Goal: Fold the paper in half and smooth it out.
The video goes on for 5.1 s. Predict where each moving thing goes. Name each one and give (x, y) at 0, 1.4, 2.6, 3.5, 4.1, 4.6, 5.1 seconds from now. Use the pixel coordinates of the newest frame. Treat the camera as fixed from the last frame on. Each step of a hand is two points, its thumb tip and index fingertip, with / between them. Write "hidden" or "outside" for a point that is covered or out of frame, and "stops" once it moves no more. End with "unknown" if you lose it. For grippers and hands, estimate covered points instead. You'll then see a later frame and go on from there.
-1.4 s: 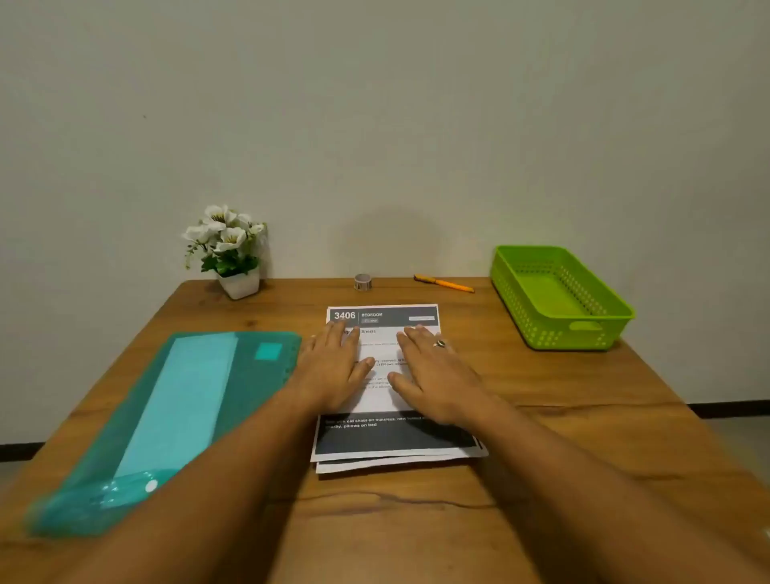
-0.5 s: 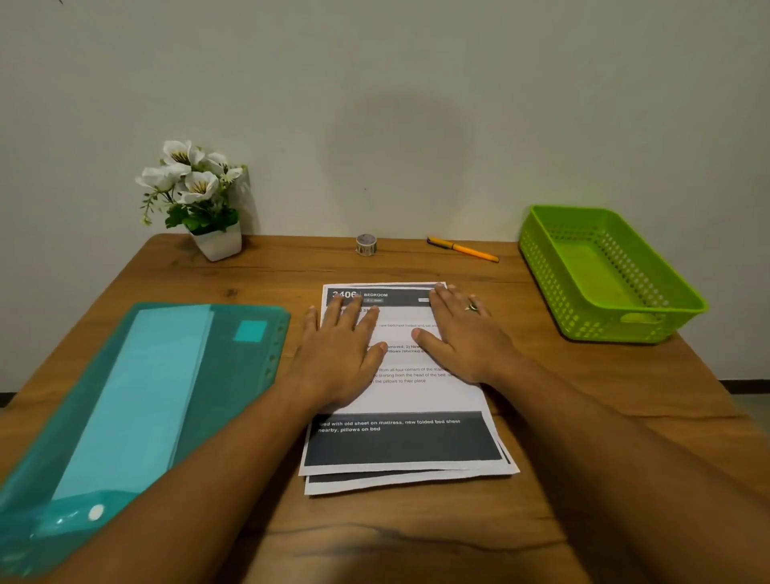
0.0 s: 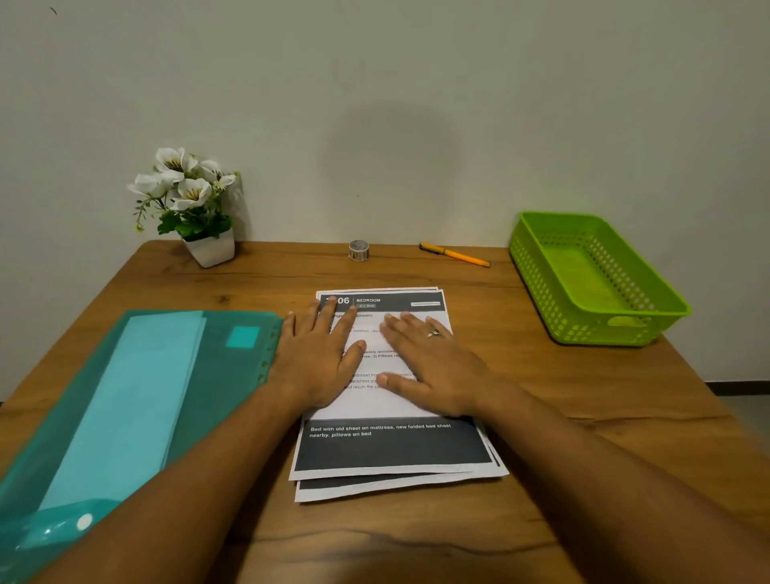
printed paper sheet (3406): (378, 371) (390, 381) (382, 391) (393, 387) (379, 390) (392, 388) (395, 389)
left hand: (362, 338)/(353, 301) (367, 314)/(373, 264) (376, 357)/(372, 319) (366, 356)/(353, 316) (364, 355)/(352, 316) (372, 365)/(363, 316) (377, 368)/(372, 317)
right hand: (381, 370)/(384, 319) (455, 326)/(453, 321) (386, 358)/(404, 320) (419, 351)/(449, 320) (390, 354)/(401, 318) (424, 354)/(443, 317) (413, 362)/(427, 313)

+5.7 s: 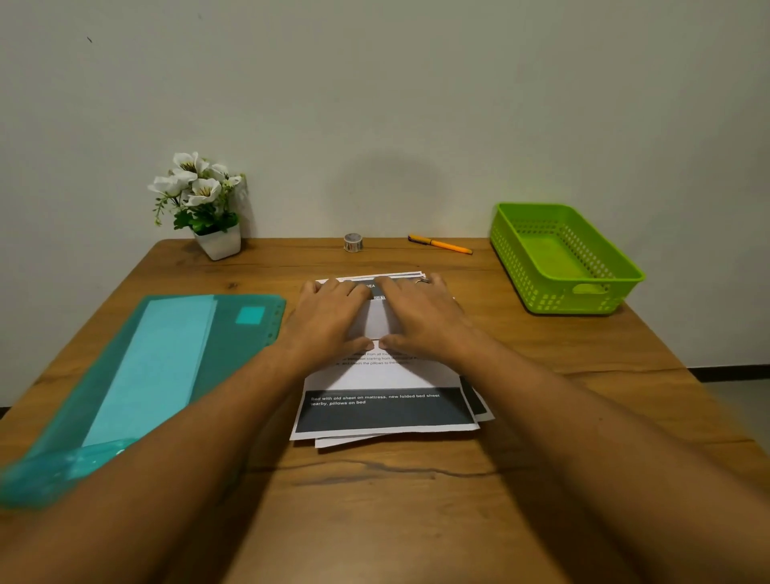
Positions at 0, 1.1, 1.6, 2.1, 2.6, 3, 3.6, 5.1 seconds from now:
printed paper sheet (3406): (379, 364) (390, 344) (391, 349) (375, 344) (399, 345) (388, 344) (384, 344) (392, 334)
left hand: (376, 339)/(367, 296) (346, 325)/(362, 305) (370, 334)/(365, 315) (369, 339)/(362, 307) (390, 333)/(383, 308) (368, 331)/(355, 299) (364, 329)/(355, 298) (358, 336)/(357, 312)
right hand: (379, 338)/(380, 282) (439, 323)/(425, 305) (409, 347)/(421, 333) (387, 338)/(384, 312) (411, 333)/(412, 307) (409, 332)/(412, 305) (405, 330)/(416, 300) (421, 332)/(415, 282)

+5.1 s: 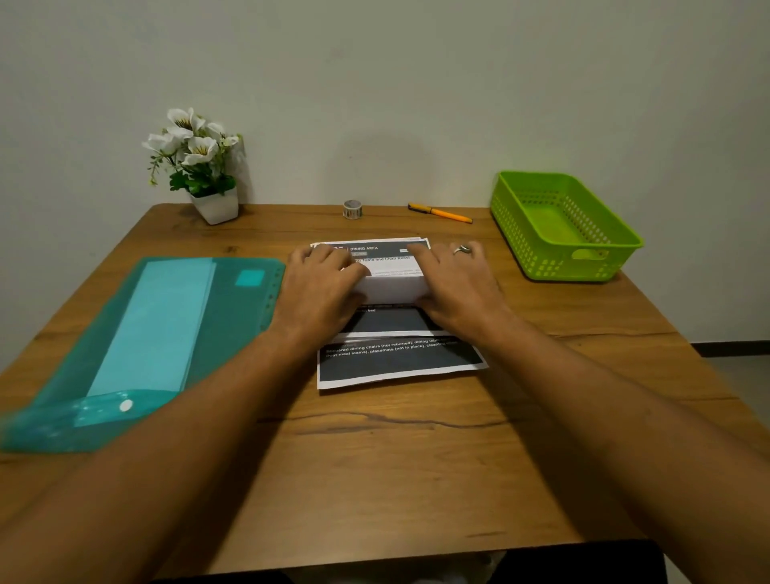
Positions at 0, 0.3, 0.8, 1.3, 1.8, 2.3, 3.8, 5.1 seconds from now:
printed paper sheet (3406): (392, 295) (395, 291) (391, 304) (400, 302) (400, 302) (373, 298) (396, 297) (345, 221)
left hand: (359, 297)/(358, 273) (364, 308)/(369, 293) (373, 307)/(370, 277) (368, 306)/(349, 274) (371, 302)/(359, 269) (363, 300)/(357, 268) (357, 278)/(354, 272) (301, 113)/(306, 124)
right hand: (421, 294)/(416, 244) (422, 299)/(421, 271) (411, 301)/(419, 290) (437, 303)/(448, 273) (439, 303)/(448, 273) (372, 303)/(372, 274) (430, 307)/(463, 262) (402, 225)/(395, 244)

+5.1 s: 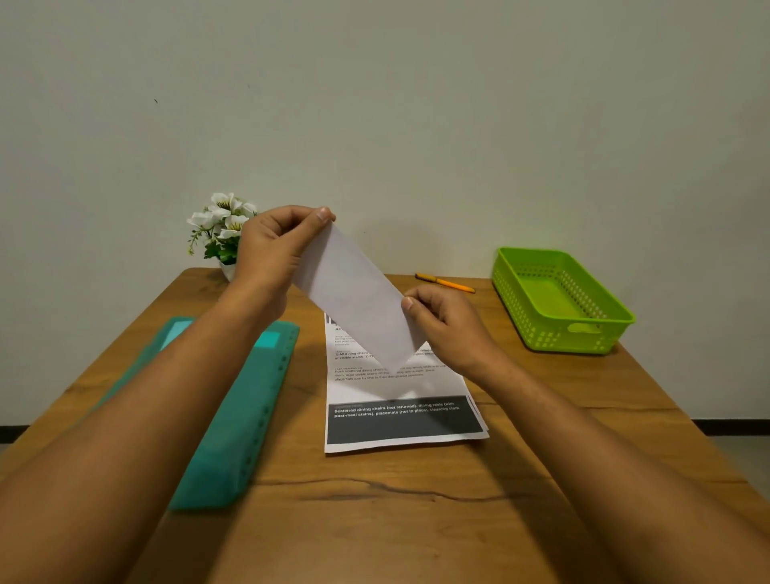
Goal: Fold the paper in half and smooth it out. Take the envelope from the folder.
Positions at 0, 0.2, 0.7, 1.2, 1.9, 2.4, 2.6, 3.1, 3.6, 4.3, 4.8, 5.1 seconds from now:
printed paper sheet (3406): (357, 296) (355, 297) (397, 310) (400, 299) (398, 324) (378, 327) (392, 344) (415, 359) (399, 363) (409, 361) (418, 359) (418, 359)
teal plastic folder: (217, 409) (217, 409) (217, 409) (217, 409) (217, 409) (217, 409) (217, 409) (217, 409) (217, 409) (217, 409) (217, 409) (155, 410)
left hand: (326, 210)/(329, 218) (307, 219)/(310, 223) (362, 265)/(353, 243) (374, 247)/(370, 244) (380, 252)/(383, 261) (338, 269)/(343, 278) (341, 295)/(344, 295) (384, 360)/(386, 336) (382, 359)/(383, 333) (383, 358)/(381, 334) (213, 375)/(205, 351) (147, 419)/(139, 441)
right hand: (408, 300)/(401, 317) (419, 308)/(414, 327) (435, 261)/(431, 263) (423, 248)/(414, 248) (392, 270)/(392, 295) (431, 321)/(431, 345) (449, 331)/(452, 352) (472, 336)/(467, 329) (412, 367)/(406, 336) (455, 360)/(455, 341) (263, 398)/(262, 390) (195, 423)/(195, 425)

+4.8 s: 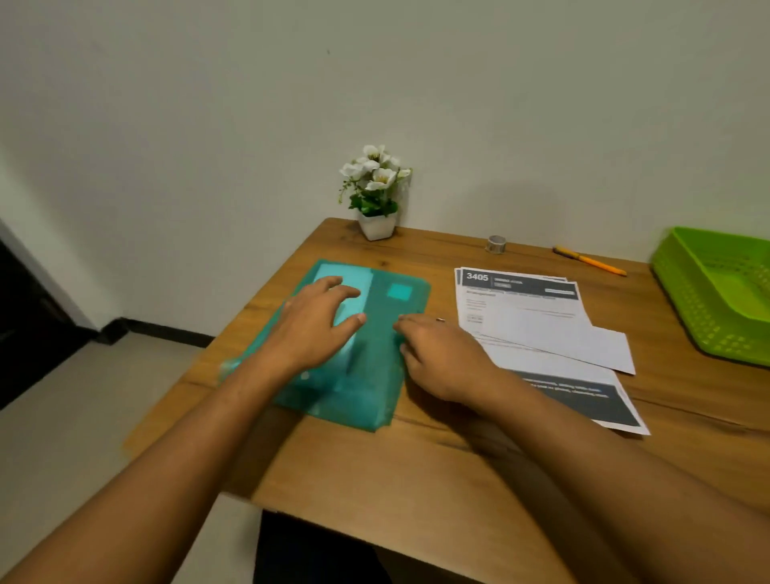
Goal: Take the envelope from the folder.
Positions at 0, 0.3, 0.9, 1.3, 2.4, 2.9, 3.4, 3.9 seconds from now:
white envelope: (349, 295) (349, 295) (349, 295) (349, 295) (320, 322) (329, 342) (304, 347) (330, 253)
teal plastic folder: (355, 343) (327, 334) (316, 337) (319, 348) (317, 349) (321, 347) (330, 354) (341, 361)
left hand: (365, 315)/(356, 293) (311, 342)/(303, 359) (306, 379)/(274, 383) (300, 390)/(318, 359) (311, 384)/(307, 350) (296, 384)/(309, 350) (311, 383)/(299, 341) (313, 383)/(301, 365)
right hand: (405, 344)/(401, 337) (346, 354)/(343, 356) (326, 364)/(334, 343) (320, 407)/(327, 347) (325, 365)/(324, 367) (338, 394)/(336, 379) (317, 345)/(310, 327) (349, 207)/(340, 197)

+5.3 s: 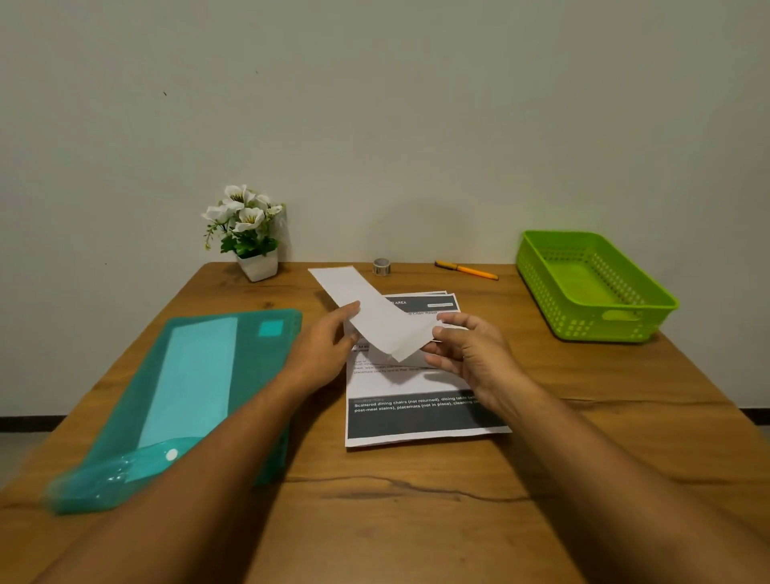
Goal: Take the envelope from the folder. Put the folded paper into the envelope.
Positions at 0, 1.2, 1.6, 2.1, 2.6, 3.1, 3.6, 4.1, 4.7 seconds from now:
printed paper sheet (3406): (427, 352) (425, 348) (429, 349) (467, 354) (484, 350) (481, 354) (467, 365) (451, 377) (435, 366)
white envelope: (373, 313) (365, 306) (358, 307) (352, 303) (352, 306) (350, 301) (348, 302) (347, 303) (361, 308)
left hand: (352, 330)/(354, 298) (391, 339)/(393, 344) (388, 340)/(390, 347) (386, 335)/(386, 323) (385, 340)/(390, 328) (377, 348)/(394, 327) (385, 347)/(396, 330) (388, 346)/(399, 335) (390, 351)/(403, 341)
right hand: (433, 336)/(437, 321) (425, 361)/(433, 317) (420, 361)/(429, 310) (474, 342)/(476, 339) (497, 334)/(485, 328) (497, 335)/(487, 330) (478, 345)/(467, 341) (460, 359)/(449, 355) (443, 351)/(443, 341)

